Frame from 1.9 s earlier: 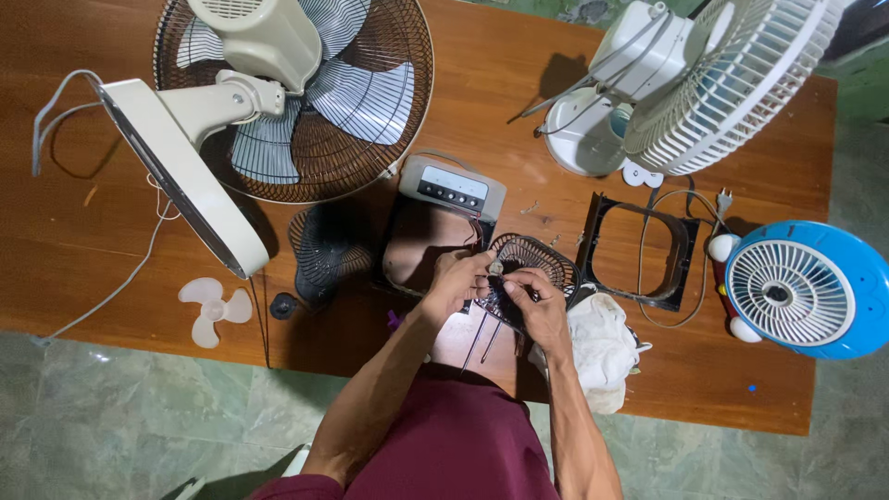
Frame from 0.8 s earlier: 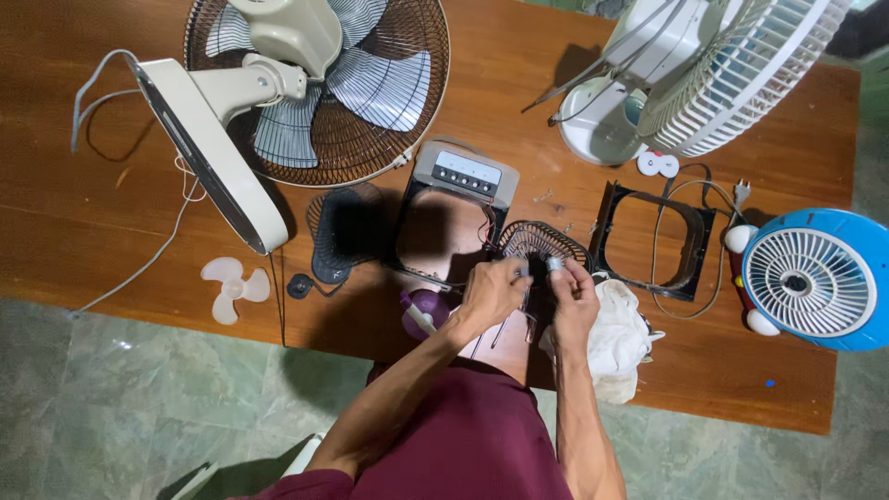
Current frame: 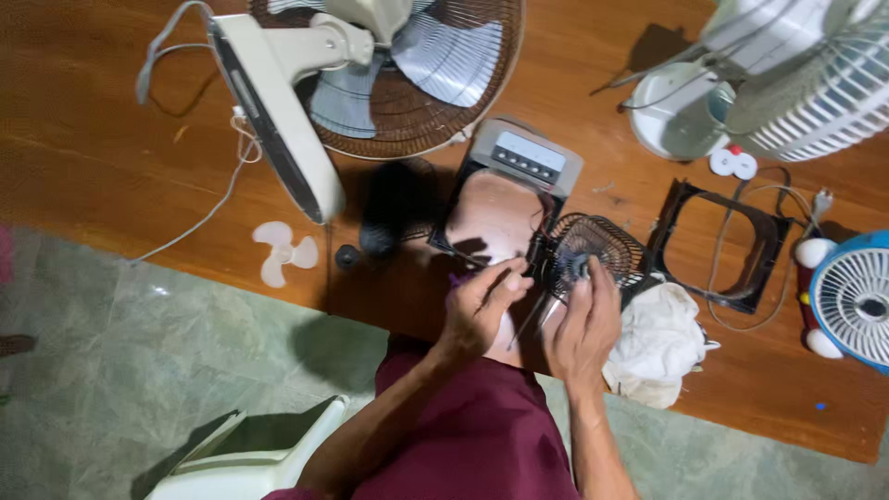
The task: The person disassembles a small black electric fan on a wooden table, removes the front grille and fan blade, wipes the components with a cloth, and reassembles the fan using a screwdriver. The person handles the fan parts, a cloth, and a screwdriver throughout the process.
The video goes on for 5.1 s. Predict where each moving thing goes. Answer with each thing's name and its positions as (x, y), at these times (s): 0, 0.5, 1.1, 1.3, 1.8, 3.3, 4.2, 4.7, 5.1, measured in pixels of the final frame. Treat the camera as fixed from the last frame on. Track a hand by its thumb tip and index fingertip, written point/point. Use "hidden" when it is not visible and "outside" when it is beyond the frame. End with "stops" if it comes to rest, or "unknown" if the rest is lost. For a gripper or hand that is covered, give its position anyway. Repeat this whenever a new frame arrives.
round black motor cap: (347, 257) (347, 257) (347, 257) (347, 257) (347, 257) (351, 264) (665, 423) (659, 306) (623, 298)
left hand: (510, 282)/(517, 264) (338, 290)/(385, 238) (366, 324)/(364, 305) (365, 321)/(367, 306) (340, 252)/(387, 235) (353, 279)/(345, 257) (542, 316)/(543, 300) (584, 283)/(577, 266) (602, 285)/(589, 262)
right hand: (571, 293)/(584, 271) (397, 334)/(419, 268) (422, 321)/(427, 303) (403, 324)/(427, 296) (428, 270)/(442, 244) (502, 332)/(503, 314) (689, 453)/(667, 396) (673, 316)/(664, 311) (640, 306)/(628, 305)

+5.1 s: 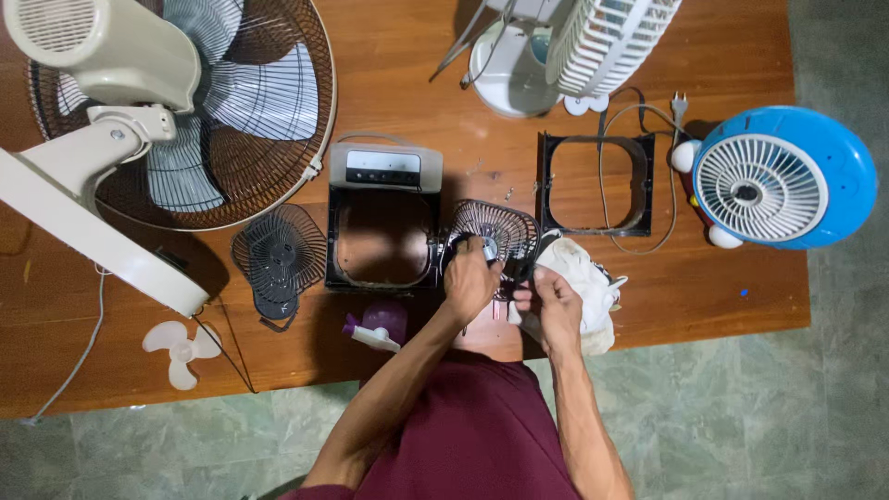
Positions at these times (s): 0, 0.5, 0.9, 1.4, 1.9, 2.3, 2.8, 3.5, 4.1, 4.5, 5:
small silver motor: (489, 249) (490, 249) (485, 255) (496, 269) (495, 265) (491, 267) (485, 267) (482, 254) hidden hidden hidden
round black motor cap: (525, 269) (526, 267) (522, 261) (504, 258) (493, 259) (488, 264) (484, 268) (482, 260) (496, 255) (480, 245) (481, 249)
left hand: (499, 264)/(480, 244) (499, 261)/(481, 249) (492, 262)/(483, 241) (499, 281)/(487, 261) (495, 279)/(476, 260) (489, 279)/(475, 251) (491, 284)/(483, 250) (451, 246)/(458, 244) (442, 230)/(443, 221) (475, 238)/(472, 228) (487, 258)/(478, 238)
right hand: (539, 275)/(531, 276) (534, 269)/(529, 267) (535, 264)/(530, 249) (529, 253)/(518, 253) (507, 258)/(504, 247) (501, 263)/(497, 251) (498, 261)/(495, 258) (478, 279)/(474, 276) (510, 257)/(506, 249) (488, 250)/(488, 230) (499, 245)/(492, 236)

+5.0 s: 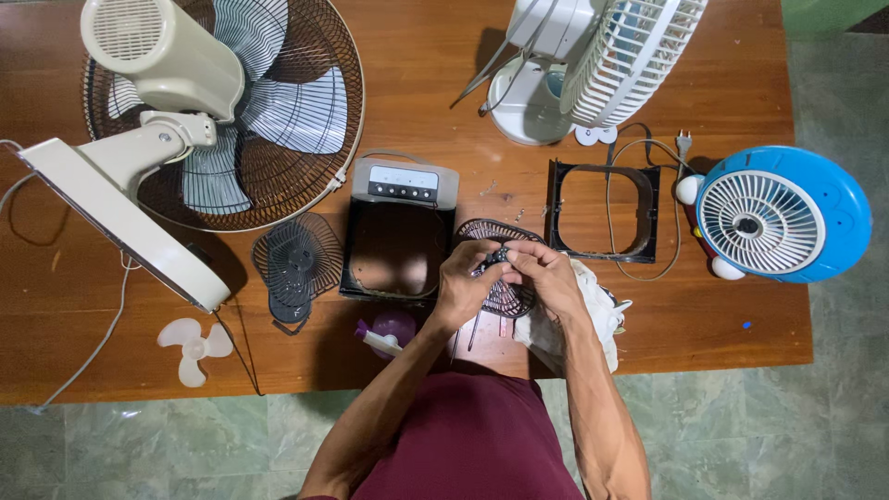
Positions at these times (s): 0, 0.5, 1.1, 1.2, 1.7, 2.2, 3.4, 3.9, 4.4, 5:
round black motor cap: (499, 256) (518, 251) (531, 255) (528, 257) (525, 259) (520, 260) (518, 260) (505, 259) stops
left hand: (503, 266)/(495, 247) (440, 248)/(454, 233) (439, 252)/(440, 248) (436, 251)/(438, 245) (435, 243)/(434, 239) (456, 240)/(457, 257) (432, 237)/(429, 241) (434, 236)/(431, 241) (444, 241)/(422, 227) (495, 272)/(488, 260)
right hand: (514, 255)/(508, 247) (540, 249)/(528, 240) (549, 261)/(542, 250) (545, 262)/(539, 252) (542, 262)/(536, 254) (540, 264)/(531, 256) (536, 262)/(529, 256) (517, 259)/(514, 253) stops

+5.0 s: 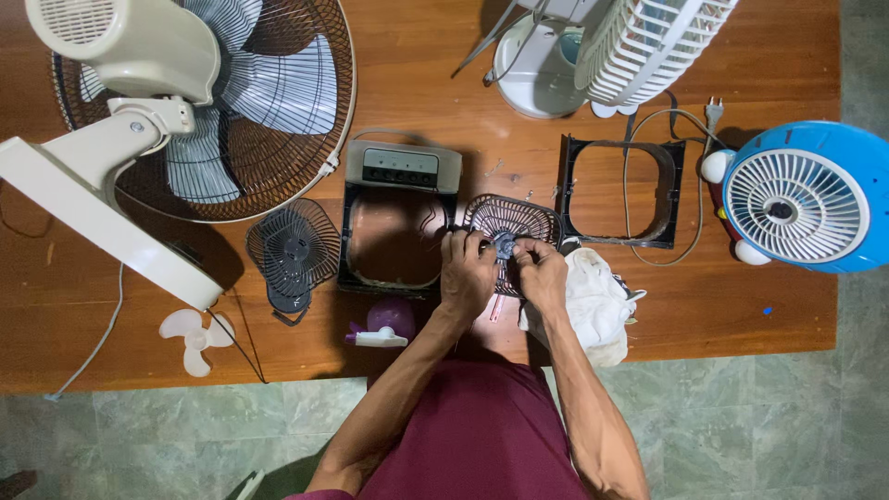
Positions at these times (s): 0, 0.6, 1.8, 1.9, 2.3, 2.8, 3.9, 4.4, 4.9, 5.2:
left hand: (498, 264)/(490, 251) (478, 257)/(478, 246) (479, 254)/(480, 242) (480, 254)/(480, 243) (492, 250)/(486, 239) (507, 242)/(508, 233) (478, 237)/(472, 215) (465, 248)/(458, 221) (469, 239)/(470, 219) (489, 235)/(480, 230)
right hand: (518, 249)/(521, 243) (504, 255)/(509, 234) (504, 252)/(505, 233) (504, 251)/(506, 228) (540, 254)/(543, 223) (557, 251)/(565, 227) (532, 248)/(546, 223) (501, 253)/(505, 233) stops

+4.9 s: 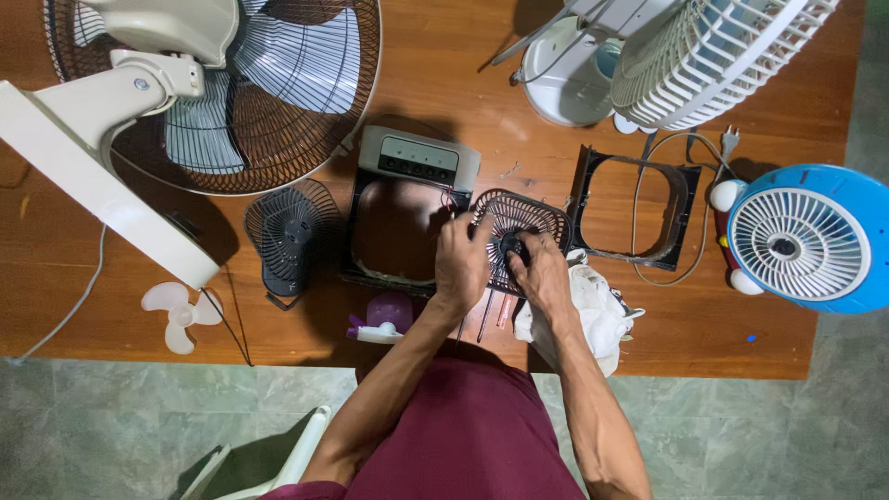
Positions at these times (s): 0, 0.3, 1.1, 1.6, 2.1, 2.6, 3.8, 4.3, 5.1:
small black square fan grille: (518, 242) (519, 245) (520, 242) (521, 241) (518, 240) (519, 256) (491, 251) (476, 230) (509, 232)
left hand: (484, 239)/(488, 218) (502, 236)/(493, 230) (488, 224)/(483, 209) (491, 228)/(479, 202) (497, 247)/(493, 237) (527, 309)/(526, 257) (495, 247)/(503, 235) (446, 209)/(486, 205) (497, 238)/(501, 215)
right hand: (513, 255)/(521, 234) (514, 256)/(522, 234) (513, 252)/(514, 231) (512, 254)/(513, 231) (516, 259)/(521, 223) (564, 256)/(579, 237) (497, 175)/(506, 178) (483, 276)/(531, 210) (549, 271)/(526, 235)

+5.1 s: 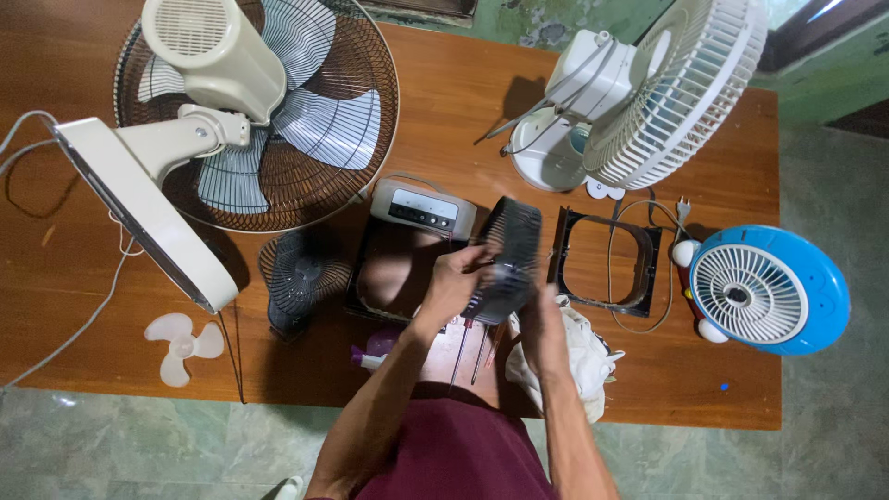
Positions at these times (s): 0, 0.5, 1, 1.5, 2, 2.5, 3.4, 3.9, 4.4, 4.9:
small black square fan grille: (504, 261) (527, 273) (522, 274) (523, 273) (522, 274) (523, 273) (522, 277) (530, 279) stops
left hand: (494, 267)/(496, 250) (520, 280)/(527, 259) (511, 271)/(520, 257) (515, 272)/(523, 255) (521, 274)/(527, 260) (517, 281)/(526, 266) (517, 293)/(514, 289) (531, 274)/(532, 268) (531, 271)/(526, 272) (530, 274)/(514, 271)
right hand: (540, 288)/(518, 264) (588, 293)/(548, 262) (582, 293)/(542, 265) (583, 292)/(539, 265) (580, 294)/(539, 269) (580, 294)/(538, 270) (579, 300)/(542, 275) (591, 297)/(551, 269) (585, 292)/(552, 269) (584, 289)/(549, 273)

